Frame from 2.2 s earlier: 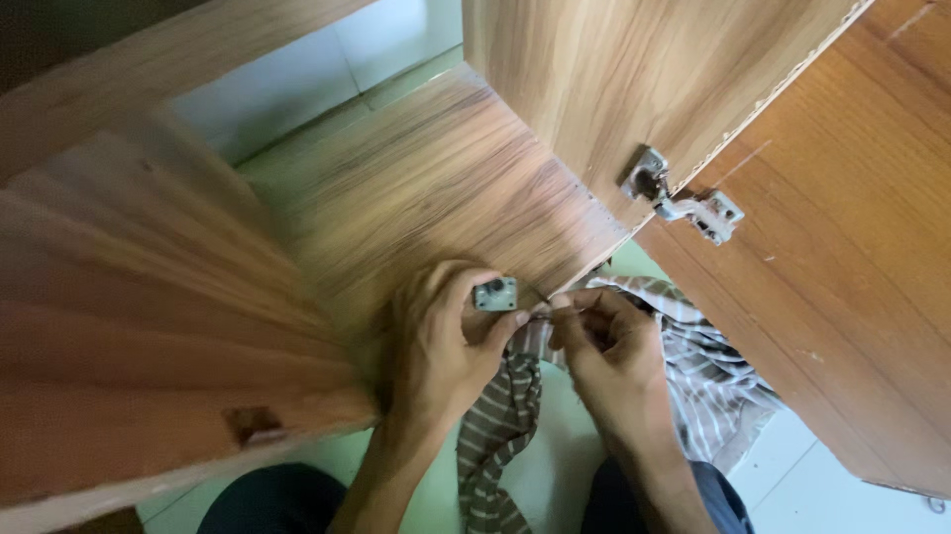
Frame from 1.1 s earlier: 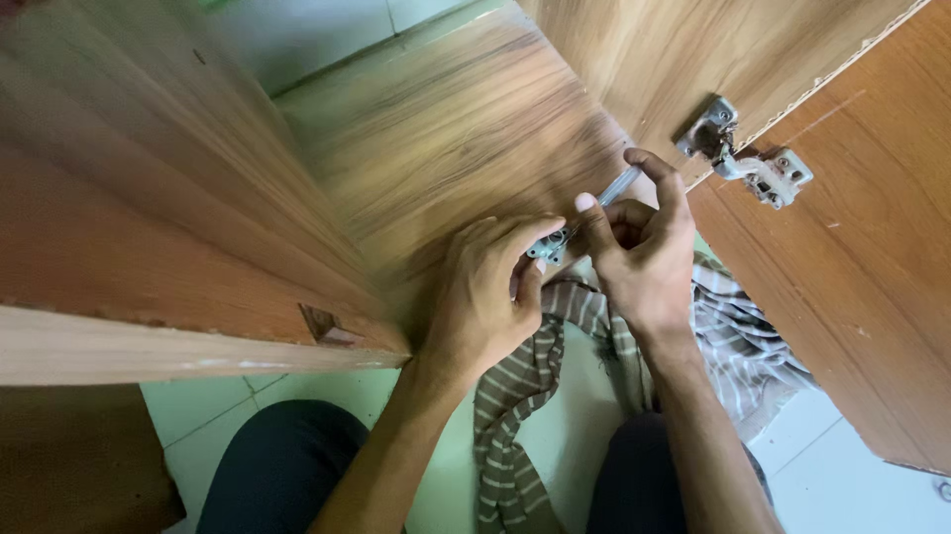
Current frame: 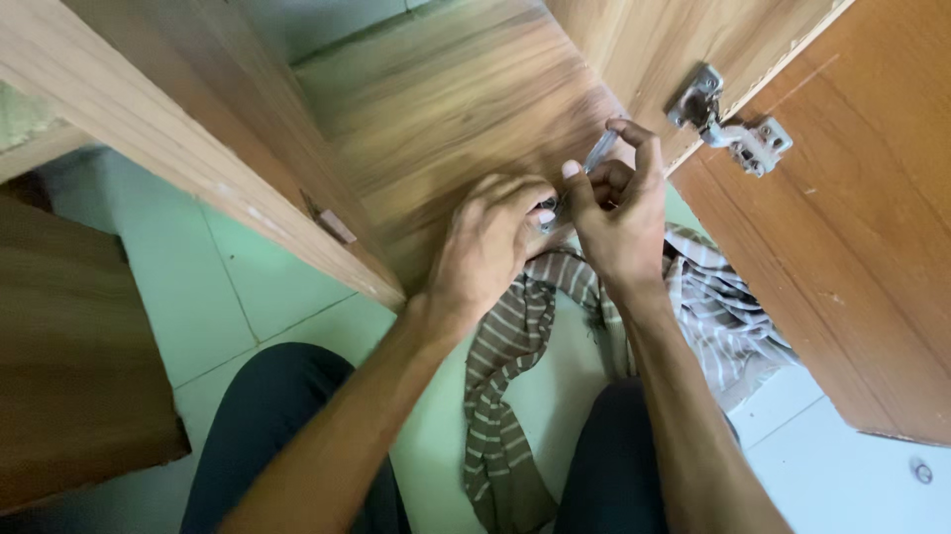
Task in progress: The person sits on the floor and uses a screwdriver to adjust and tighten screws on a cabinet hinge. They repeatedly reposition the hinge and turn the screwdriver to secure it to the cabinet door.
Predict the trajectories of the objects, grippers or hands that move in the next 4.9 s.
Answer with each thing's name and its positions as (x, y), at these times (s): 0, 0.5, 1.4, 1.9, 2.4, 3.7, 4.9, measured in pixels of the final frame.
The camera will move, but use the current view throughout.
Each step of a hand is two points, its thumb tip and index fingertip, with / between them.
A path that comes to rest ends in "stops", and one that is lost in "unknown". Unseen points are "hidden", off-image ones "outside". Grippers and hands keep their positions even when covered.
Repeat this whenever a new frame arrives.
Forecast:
small screwdriver with translucent purple handle: (593, 160) (594, 155) (601, 162) (645, 185) (591, 229) (592, 227) (589, 238)
left hand: (534, 217)/(549, 183) (543, 218)/(550, 189) (541, 215)/(549, 182) (533, 220)/(552, 163) (554, 210)/(548, 184) (553, 201)/(550, 182) (550, 200)/(553, 179)
right hand: (568, 165)/(610, 124) (568, 168)/(611, 127) (575, 172)/(616, 130) (639, 178)/(689, 165) (588, 238)/(609, 222) (577, 217)/(581, 214) (576, 217)/(582, 219)

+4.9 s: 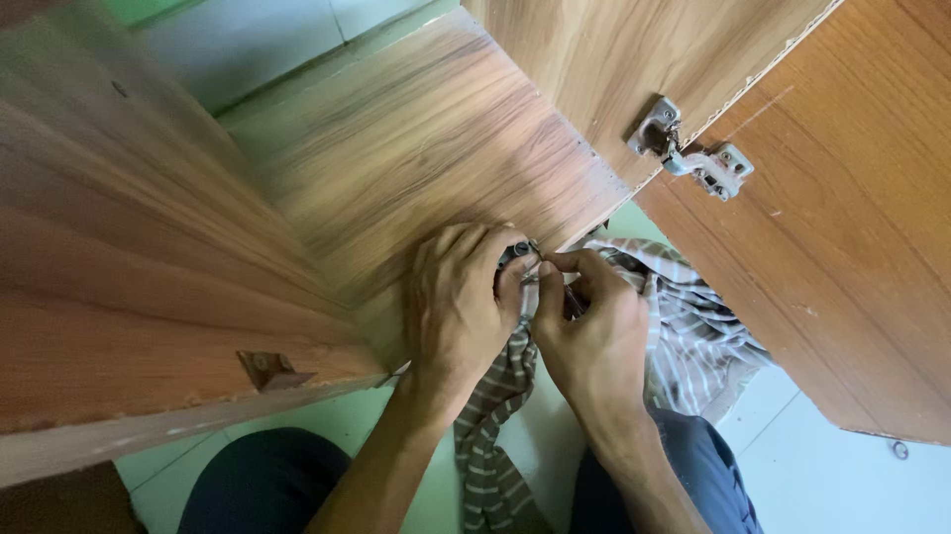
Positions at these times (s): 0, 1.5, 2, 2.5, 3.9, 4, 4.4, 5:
small screwdriver with translucent purple handle: (565, 291) (560, 229) (586, 275) (588, 266) (579, 291) (580, 291) (576, 290) (559, 273)
left hand: (519, 257)/(519, 233) (522, 254)/(516, 236) (517, 255)/(519, 226) (532, 263)/(521, 236) (538, 264)/(523, 244) (536, 263)/(524, 242) (531, 260)/(524, 240) (531, 256)/(524, 235)
right hand: (548, 272)/(554, 270) (547, 227)/(553, 229) (595, 269)/(578, 290) (583, 276)/(579, 261) (563, 284)/(561, 257) (561, 285)/(559, 256) (560, 286)/(556, 259) (554, 275)/(552, 250)

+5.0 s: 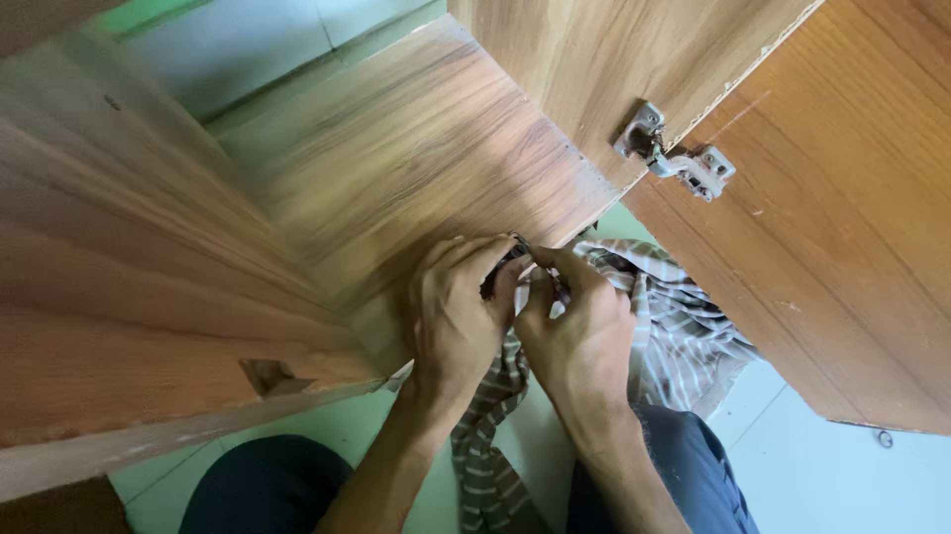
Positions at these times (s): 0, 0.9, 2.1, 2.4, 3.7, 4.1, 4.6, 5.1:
small metal cabinet lock: (514, 249) (535, 243) (522, 255) stops
small screwdriver with translucent purple handle: (548, 273) (577, 212) (577, 273) (566, 280) (566, 273) (570, 283) (564, 286) (561, 278)
left hand: (519, 257)/(511, 237) (527, 247)/(519, 232) (529, 264)/(520, 241) (536, 267)/(525, 244) (524, 266)/(515, 242) stops
right hand: (543, 275)/(540, 250) (583, 225)/(562, 227) (572, 283)/(570, 264) (566, 282)/(567, 279) (567, 278)/(565, 267) (558, 287)/(559, 254) (552, 285)/(552, 262) (554, 276)/(552, 261)

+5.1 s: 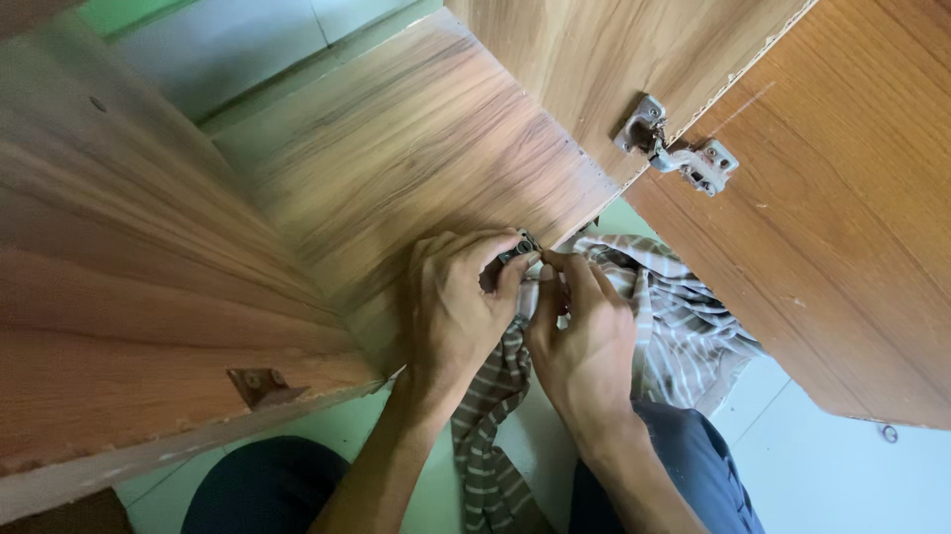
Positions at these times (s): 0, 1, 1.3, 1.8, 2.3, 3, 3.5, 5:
small metal cabinet lock: (522, 246) (521, 249) (523, 251) (525, 249) (528, 245) (541, 240) (542, 240) (543, 250)
small screwdriver with translucent purple handle: (557, 276) (556, 275) (554, 274) (547, 262) (591, 240) (606, 256) (608, 260) (593, 255)
left hand: (522, 260)/(515, 236) (523, 258)/(515, 237) (526, 259)/(518, 240) (520, 258)/(519, 241) (522, 254)/(520, 233) (528, 249)/(525, 229) stops
right hand: (550, 274)/(548, 259) (552, 270)/(558, 289) (553, 270)/(558, 294) (559, 257)/(545, 303) (580, 252)/(569, 251) (545, 266)/(549, 232) (546, 268)/(558, 227) (561, 259)/(545, 241)

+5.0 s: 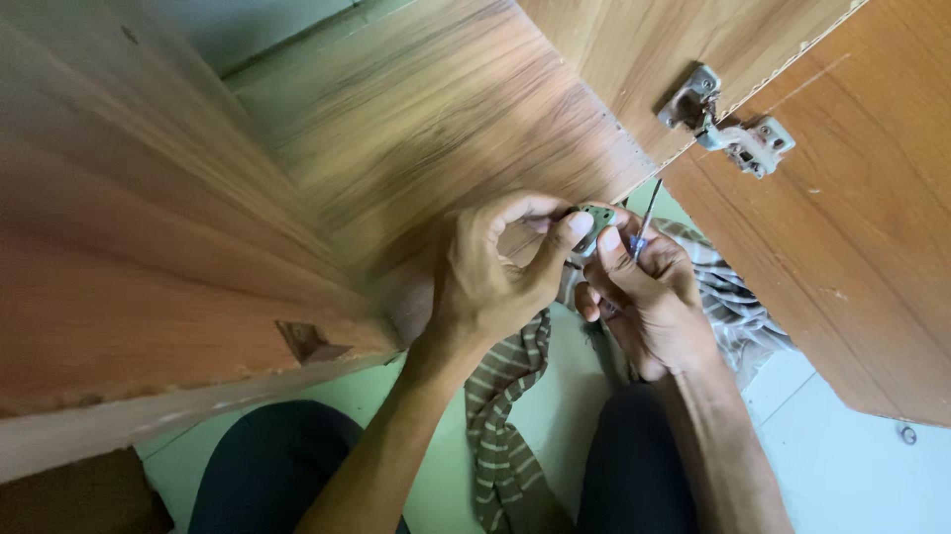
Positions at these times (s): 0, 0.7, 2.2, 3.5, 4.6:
small metal cabinet lock: (590, 227) (631, 203) (597, 203) (580, 204) (578, 211)
left hand: (584, 220)/(572, 212) (621, 245)/(609, 183) (599, 225)/(584, 163) (563, 207)/(571, 187) (572, 210)/(564, 205)
right hand: (606, 238)/(587, 219) (662, 212)/(593, 219) (614, 216)/(592, 202) (577, 230)/(586, 195) (589, 223)/(575, 191)

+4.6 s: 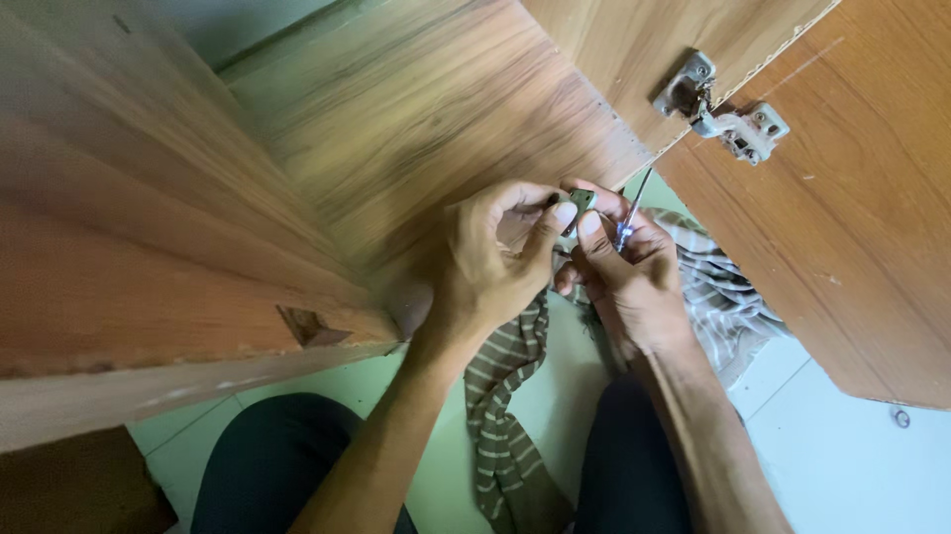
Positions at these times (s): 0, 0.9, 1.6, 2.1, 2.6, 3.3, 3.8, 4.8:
small metal cabinet lock: (575, 208) (573, 205) (592, 197) (599, 197) (567, 198) (562, 212) (592, 200) (560, 204)
small screwdriver with translucent purple handle: (626, 227) (637, 229) (667, 232) (672, 233) (659, 222) (631, 221) (662, 229) (627, 231)
left hand: (569, 206)/(562, 202) (560, 202)/(558, 188) (592, 215)/(593, 170) (583, 218)/(591, 174) (546, 221)/(572, 171) (553, 237)/(573, 175) (580, 219)/(558, 156) (548, 222)/(558, 185)
right hand: (586, 219)/(572, 188) (592, 220)/(580, 190) (614, 220)/(609, 182) (623, 219)/(618, 179) (586, 235)/(611, 177) (573, 209)/(575, 198) (615, 206)/(601, 193) (562, 209)/(580, 209)

